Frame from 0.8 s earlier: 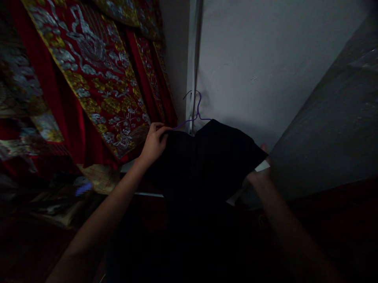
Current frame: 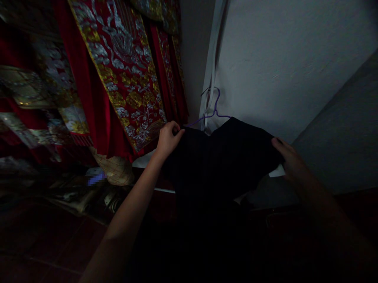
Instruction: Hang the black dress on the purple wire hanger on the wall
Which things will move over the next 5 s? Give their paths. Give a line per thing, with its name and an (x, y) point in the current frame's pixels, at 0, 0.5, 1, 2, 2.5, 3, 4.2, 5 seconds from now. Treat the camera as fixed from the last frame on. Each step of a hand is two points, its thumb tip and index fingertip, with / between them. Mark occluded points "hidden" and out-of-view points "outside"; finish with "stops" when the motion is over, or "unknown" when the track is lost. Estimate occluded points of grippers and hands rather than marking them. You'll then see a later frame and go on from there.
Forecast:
black dress: (213, 185) (212, 185) (216, 183) (212, 183) (213, 175) (215, 187) (200, 168) (202, 185)
purple wire hanger: (214, 116) (214, 116) (214, 116) (214, 116) (225, 106) (220, 109) (209, 97) (206, 113)
left hand: (183, 130)/(180, 132) (180, 130)/(181, 129) (183, 132)/(185, 130) (187, 131)/(190, 132) (194, 111)/(197, 106) (201, 128)/(207, 122) (184, 165)/(182, 160) (192, 182)/(196, 171)
right hand: (269, 138)/(266, 137) (271, 136)/(267, 137) (274, 135)/(270, 135) (276, 132)/(269, 133) (285, 133)/(281, 136) (294, 173)/(273, 166) (260, 118)/(253, 118) (255, 186)/(256, 184)

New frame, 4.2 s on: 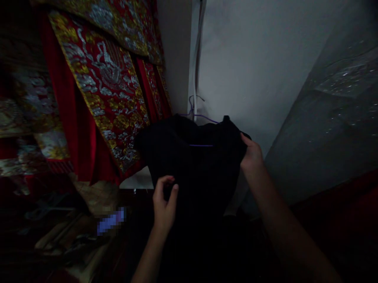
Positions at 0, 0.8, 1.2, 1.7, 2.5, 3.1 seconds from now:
black dress: (192, 185) (196, 203) (196, 204) (197, 203) (197, 199) (201, 193)
purple wire hanger: (194, 116) (193, 130) stops
left hand: (176, 184)/(174, 179) (185, 201)/(188, 189) (197, 207)/(197, 200) (191, 199)/(187, 190) (198, 207)/(198, 206) (206, 182)/(206, 173)
right hand: (238, 134)/(233, 134) (245, 198)/(245, 195) (199, 197)/(192, 206) (198, 205)/(197, 211) (199, 193)/(199, 201) (209, 150)/(207, 157)

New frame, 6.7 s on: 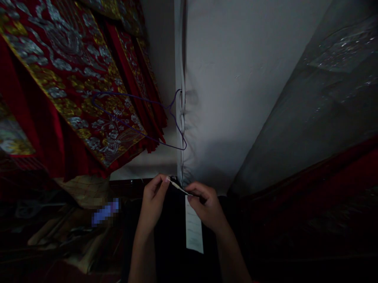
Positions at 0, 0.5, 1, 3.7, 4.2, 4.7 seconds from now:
black dress: (176, 224) (179, 225) (180, 215) (183, 196) (186, 192) (185, 191)
left hand: (171, 177)/(169, 188) (168, 183)/(170, 192) (177, 179)/(188, 178) (128, 134)/(129, 139) unknown
right hand: (186, 196)/(183, 197) (190, 189)/(185, 182) (182, 194)/(178, 191) (231, 126)/(218, 132) (241, 110)/(238, 122) unknown

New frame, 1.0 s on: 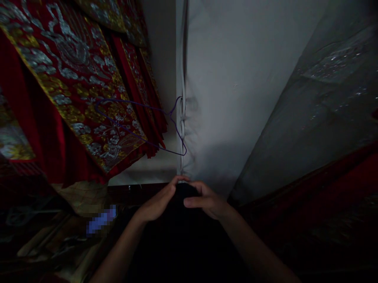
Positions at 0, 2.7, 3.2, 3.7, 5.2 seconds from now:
black dress: (180, 224) (183, 204) (186, 200) (185, 198) (195, 179)
purple wire hanger: (162, 123) (162, 123) (162, 123) (162, 129) (211, 104)
left hand: (177, 186)/(188, 185) (129, 140)/(130, 144) unknown
right hand: (183, 202)/(179, 198) (230, 134)/(218, 139) (240, 118)/(238, 130) unknown

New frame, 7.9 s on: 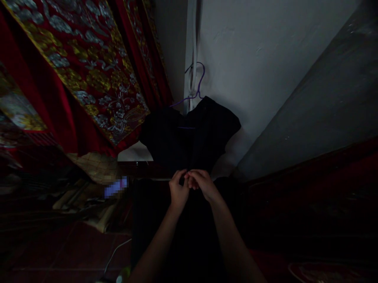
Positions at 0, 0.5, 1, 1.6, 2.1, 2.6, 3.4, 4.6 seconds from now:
black dress: (189, 165) (192, 167) (187, 171) (192, 167) (193, 166) (181, 167) (198, 194) (188, 182)
left hand: (188, 175)/(189, 172) (194, 178)/(196, 178) (190, 127)/(194, 117) (193, 121)/(195, 124) (199, 121)/(199, 125) unknown
right hand: (189, 172)/(186, 179) (209, 115)/(204, 122) (202, 130)/(198, 137) (197, 126)/(195, 135) (200, 131)/(197, 139) (197, 169)/(194, 177) (215, 156)/(192, 159) (218, 133)/(220, 136)

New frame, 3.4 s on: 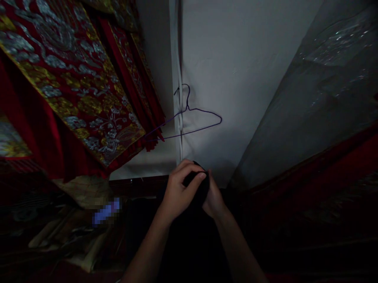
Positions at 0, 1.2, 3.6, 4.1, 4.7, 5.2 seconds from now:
black dress: (192, 212) (183, 199) (195, 184) (207, 173) (177, 218) (177, 182)
purple wire hanger: (186, 118) (186, 118) (186, 118) (216, 85) (157, 175) (161, 113)
left hand: (202, 172)/(202, 175) (149, 171)/(147, 176) (150, 131)/(151, 132) (155, 118)/(157, 111) (160, 178)/(161, 186) (145, 141)/(131, 120)
right hand: (206, 170)/(185, 174) (209, 146)/(211, 148) unknown

